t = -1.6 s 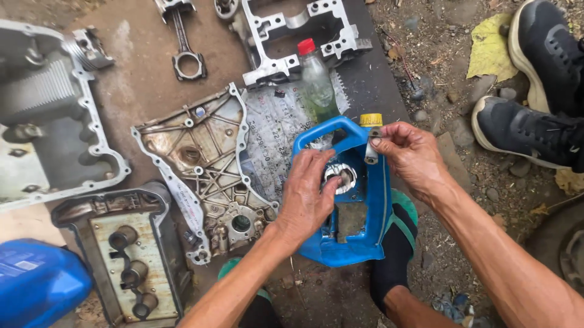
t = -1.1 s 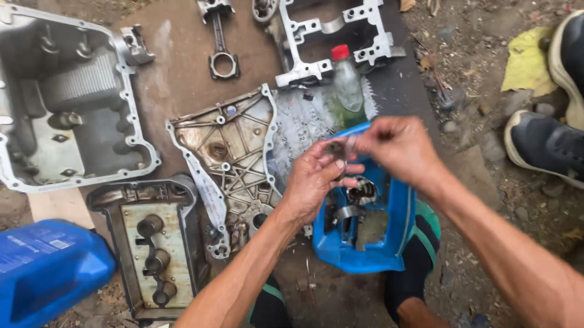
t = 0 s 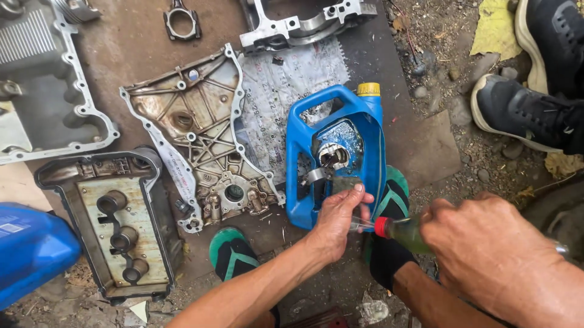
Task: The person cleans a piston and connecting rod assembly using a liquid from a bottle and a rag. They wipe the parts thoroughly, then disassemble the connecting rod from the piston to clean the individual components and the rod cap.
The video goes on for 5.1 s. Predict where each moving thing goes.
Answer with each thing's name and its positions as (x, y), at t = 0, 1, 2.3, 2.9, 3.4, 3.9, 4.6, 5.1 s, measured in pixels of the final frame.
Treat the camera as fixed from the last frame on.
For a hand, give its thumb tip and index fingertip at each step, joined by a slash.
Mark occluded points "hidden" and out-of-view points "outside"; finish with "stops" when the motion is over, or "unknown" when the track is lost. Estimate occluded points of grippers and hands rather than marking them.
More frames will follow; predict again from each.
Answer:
clear bottle with red cap and green liquid: (415, 233) (393, 93) (323, 51) stops
semicircular metal rod cap: (360, 223) (344, 209) (373, 165) (426, 150) (422, 152) (376, 159) (368, 159) (365, 157)
piston with connecting rod and exposed bolts: (327, 164) (327, 164) (335, 167) (358, 181) (307, 194) (269, 199) (265, 198) (269, 192)
left hand: (359, 186)/(372, 200) (354, 227)/(357, 197) (327, 189)/(325, 173) (360, 198)/(363, 181) (341, 166)/(340, 151) (357, 212)/(329, 138) (350, 206)/(329, 134) (350, 204)/(328, 142)
right hand: (445, 240)/(451, 235) (387, 123)/(388, 84) (385, 157)/(374, 152) (442, 145)/(424, 140) (426, 166)/(418, 126) (387, 170)/(376, 141) (372, 174)/(362, 146) (374, 176)/(363, 142)

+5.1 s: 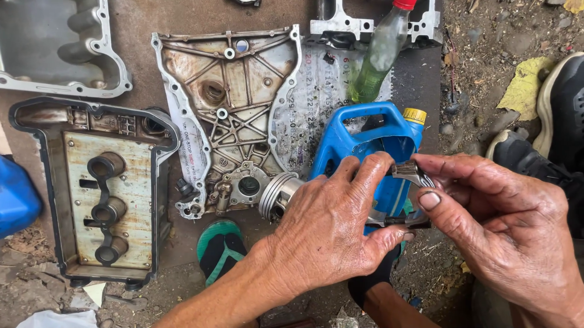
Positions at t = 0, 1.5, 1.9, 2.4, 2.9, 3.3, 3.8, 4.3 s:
semicircular metal rod cap: (421, 183) (420, 187) (440, 187) (429, 209) (428, 221) (421, 226) (418, 217) (418, 204)
piston with connecting rod and exposed bolts: (308, 200) (303, 197) (306, 197) (293, 197) (293, 197) (293, 198) (295, 195) (295, 190)
left hand: (395, 231)/(387, 158) (372, 225)/(369, 170) (366, 221)/(366, 169) (359, 235)/(355, 198) (360, 239)/(360, 197) (360, 240)/(359, 198) (399, 266)/(401, 169) (399, 244)/(393, 168)
right hand: (427, 205)/(421, 166) (420, 214)/(421, 181) (446, 198)/(449, 171) (447, 223)/(433, 221) (438, 234)/(427, 238) (427, 238)/(420, 244) (425, 237)/(414, 238) (442, 219)/(427, 187)

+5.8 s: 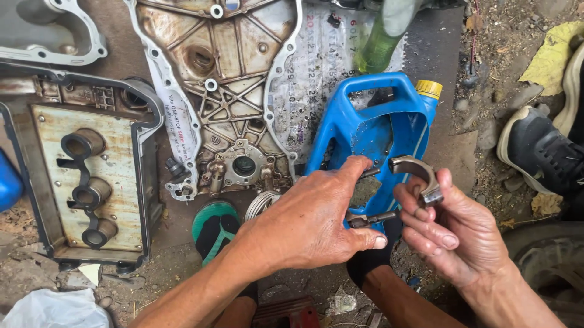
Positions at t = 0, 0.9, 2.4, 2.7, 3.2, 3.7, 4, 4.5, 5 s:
semicircular metal rod cap: (422, 175) (416, 184) (396, 188) (405, 181) (399, 184) (418, 214) (424, 234) (426, 224) (412, 182)
piston with connecting rod and exposed bolts: (292, 203) (288, 204) (291, 203) (276, 213) (279, 205) (296, 180) (301, 178) (301, 178) (299, 189)
left hand: (374, 240)/(364, 172) (371, 243)/(360, 178) (379, 245)/(352, 193) (388, 231)/(345, 190) (377, 227)/(348, 192) (374, 201)/(385, 184) (390, 203)/(393, 199) (388, 198)/(394, 188) (371, 220)/(368, 161)
right hand: (446, 172)/(425, 193) (436, 186)/(406, 198) (409, 196)/(391, 206) (423, 181)/(392, 192) (415, 189)/(387, 197) (414, 241)/(427, 208) (415, 259)/(430, 225) (416, 248)/(434, 218) (407, 207)/(411, 192)

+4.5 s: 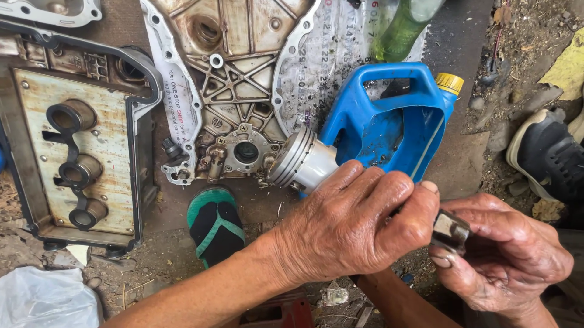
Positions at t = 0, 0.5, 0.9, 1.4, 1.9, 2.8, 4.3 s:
semicircular metal rod cap: (450, 231) (435, 185) (444, 181) (429, 184) (486, 233) (492, 233) (425, 216)
piston with connecting rod and exposed bolts: (323, 173) (317, 184) (314, 185) (309, 185) (309, 193) (303, 199) (304, 206)
left hand: (417, 201)/(429, 191) (392, 222)/(397, 160) (395, 218)/(399, 142) (391, 225)/(400, 151) (362, 262)/(385, 190) (379, 273)/(394, 195) (384, 255)/(395, 183)
right hand: (436, 255)/(460, 225) (428, 210)/(433, 196) (446, 192)/(451, 194) (426, 196)/(423, 204) (493, 231)/(485, 190) (477, 211)/(481, 197) (431, 224)/(428, 195)

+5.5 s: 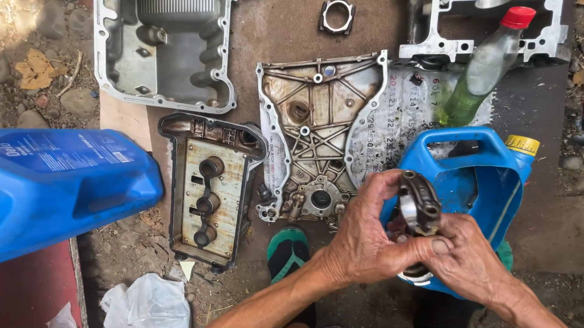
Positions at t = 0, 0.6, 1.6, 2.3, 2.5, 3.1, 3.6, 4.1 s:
semicircular metal rod cap: (422, 196) (404, 193) (409, 180) (390, 203) (380, 214) (380, 220) (366, 228) (353, 229)
piston with connecting rod and exposed bolts: (413, 244) (423, 274) (444, 285) (417, 292) (418, 292) (426, 289) (399, 260) (384, 252)
left hand: (439, 251)/(416, 180) (377, 162)/(386, 187) (394, 168)/(434, 174) (426, 254)/(417, 186) (435, 261)/(418, 185) (433, 257)/(427, 181) (386, 189)/(392, 182) (363, 193)/(377, 174)
right hand: (415, 247)/(404, 235) (409, 242)/(399, 244) (432, 238)/(406, 261) (392, 274)/(403, 272) (392, 279)/(405, 270) (398, 270)/(409, 263) (390, 267)/(398, 250) (384, 267)/(386, 253)

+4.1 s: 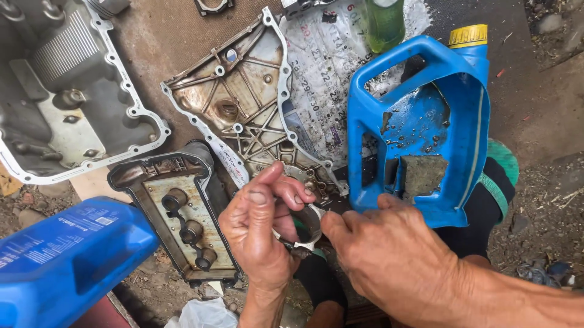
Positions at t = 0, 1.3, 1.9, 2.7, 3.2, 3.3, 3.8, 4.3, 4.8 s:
semicircular metal rod cap: (285, 224) (338, 212) (347, 194) (338, 194) (334, 194) (335, 195) (331, 196) (346, 190) hidden
piston with connecting rod and exposed bolts: (324, 237) (389, 264) (398, 256) (381, 237) (378, 238) (378, 238) (377, 241) (382, 244) (389, 256)
piston with dark connecting rod and attached cap: (213, 5) (213, 5) outside (211, 153) (206, 155) (209, 155) (217, 147) (261, 159) (316, 141)
left hand: (262, 192)/(279, 165) (276, 132)/(278, 125) outside (198, 208)/(222, 206) (198, 202)/(211, 212) (198, 202)/(211, 211) (211, 185)/(224, 183) (240, 218)/(266, 219) (294, 210)/(321, 186)
right hand: (347, 246)/(344, 231) (369, 267)/(397, 273) (374, 254)/(404, 267) (370, 251)/(391, 255) (365, 249)/(387, 256) (365, 248)/(385, 256) (363, 249)/(385, 255) (365, 250)/(387, 258) (368, 247)/(387, 256)

